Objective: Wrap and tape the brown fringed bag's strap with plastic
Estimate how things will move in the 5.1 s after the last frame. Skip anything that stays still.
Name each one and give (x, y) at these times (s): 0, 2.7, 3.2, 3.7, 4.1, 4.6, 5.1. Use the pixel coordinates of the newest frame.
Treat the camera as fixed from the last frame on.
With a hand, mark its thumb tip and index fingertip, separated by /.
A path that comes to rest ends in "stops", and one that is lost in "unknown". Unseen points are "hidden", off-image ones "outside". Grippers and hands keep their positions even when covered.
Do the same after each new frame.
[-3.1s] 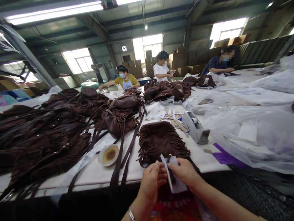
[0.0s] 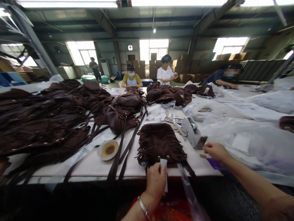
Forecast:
right hand: (203, 148)/(204, 150) (168, 160)/(169, 166) (198, 127)/(199, 130) (205, 142)/(204, 146) (169, 170)/(172, 179) (161, 174)/(164, 183) (164, 177)/(160, 176)

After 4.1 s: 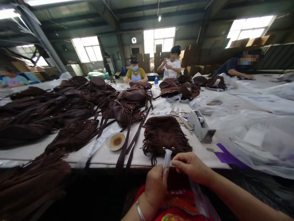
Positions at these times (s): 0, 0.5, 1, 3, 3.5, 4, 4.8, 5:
brown fringed bag with strap: (164, 135) (164, 136) (165, 136) (168, 138) (167, 135) (167, 135) (166, 120) (166, 120)
white tissue paper wrap: (167, 162) (167, 160) (165, 161) (161, 135) stops
left hand: (166, 168)/(168, 172) (164, 171)/(165, 161) (163, 168)/(168, 168) (149, 155)/(146, 155) (152, 153)/(150, 154) (153, 151)/(150, 154) (166, 155)/(168, 146) (193, 184)/(197, 172)
right hand: (174, 161)/(177, 168) (166, 164)/(169, 172) (169, 167)/(165, 166) unknown

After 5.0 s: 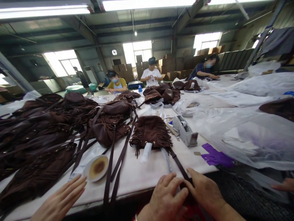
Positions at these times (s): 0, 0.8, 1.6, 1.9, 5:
left hand: (186, 207)/(187, 190) (167, 191)/(164, 175) (171, 190)/(171, 195) (170, 185)/(170, 193) unknown
right hand: (187, 180)/(187, 176) (170, 167)/(174, 172) (177, 184)/(177, 188) (172, 187)/(171, 189) unknown

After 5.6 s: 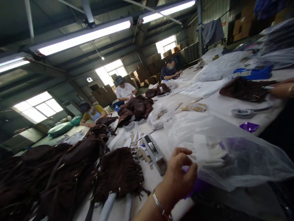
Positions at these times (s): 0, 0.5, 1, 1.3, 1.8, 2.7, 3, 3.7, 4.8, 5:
brown fringed bag with strap: hidden (115, 181) (105, 191) (88, 210) (94, 203) (98, 199) (97, 199) (113, 184) (110, 185) (110, 186)
translucent plastic sleeve: (183, 207) outside outside outside outside outside outside outside outside outside
left hand: (194, 165)/(193, 169) outside outside outside outside outside outside outside outside outside

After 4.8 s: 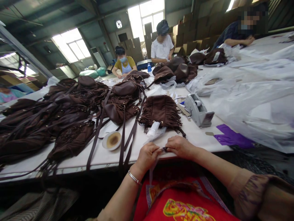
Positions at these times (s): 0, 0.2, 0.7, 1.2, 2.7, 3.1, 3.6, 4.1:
translucent plastic sleeve: (154, 163) (151, 165) (162, 150) (164, 148) (172, 136) (167, 144) (171, 147) (167, 155)
left hand: (161, 149)/(162, 153) (162, 149)/(164, 151) (164, 152)/(164, 150) (169, 149)/(168, 149) (171, 134)/(170, 139) (167, 150)/(164, 139) (168, 151)/(167, 153) (163, 168)/(157, 153)
right hand: (167, 149)/(168, 151) (166, 149)/(168, 151) (173, 148)/(175, 148) (177, 145)/(176, 145) (178, 136)/(178, 140) (183, 138)/(180, 138) (176, 146)/(177, 150) (180, 139)/(180, 142)

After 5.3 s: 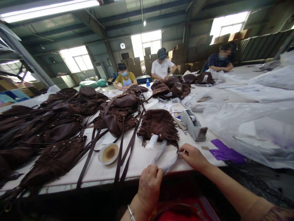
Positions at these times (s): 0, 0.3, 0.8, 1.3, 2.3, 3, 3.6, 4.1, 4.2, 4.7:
translucent plastic sleeve: (169, 163) (172, 165) (173, 165) (176, 169) (177, 162) (175, 153) (167, 154) (170, 161) (170, 159) (181, 159)
left hand: (157, 175)/(161, 173) (163, 179)/(167, 170) (170, 181)/(170, 172) (171, 186)/(173, 178) (178, 182)/(169, 170) (167, 167)/(169, 166) (154, 163)/(157, 165) (164, 171)/(166, 174) (162, 171)/(165, 174) (188, 180)/(183, 179)
right hand: (181, 153)/(180, 153) (180, 154)/(180, 156) (181, 154)/(181, 155) (183, 156)/(180, 157) (182, 139)/(179, 138) (184, 136)/(181, 136) (176, 147)/(176, 149) (177, 152)/(172, 153) (179, 151)/(175, 152) (176, 142)/(180, 146)

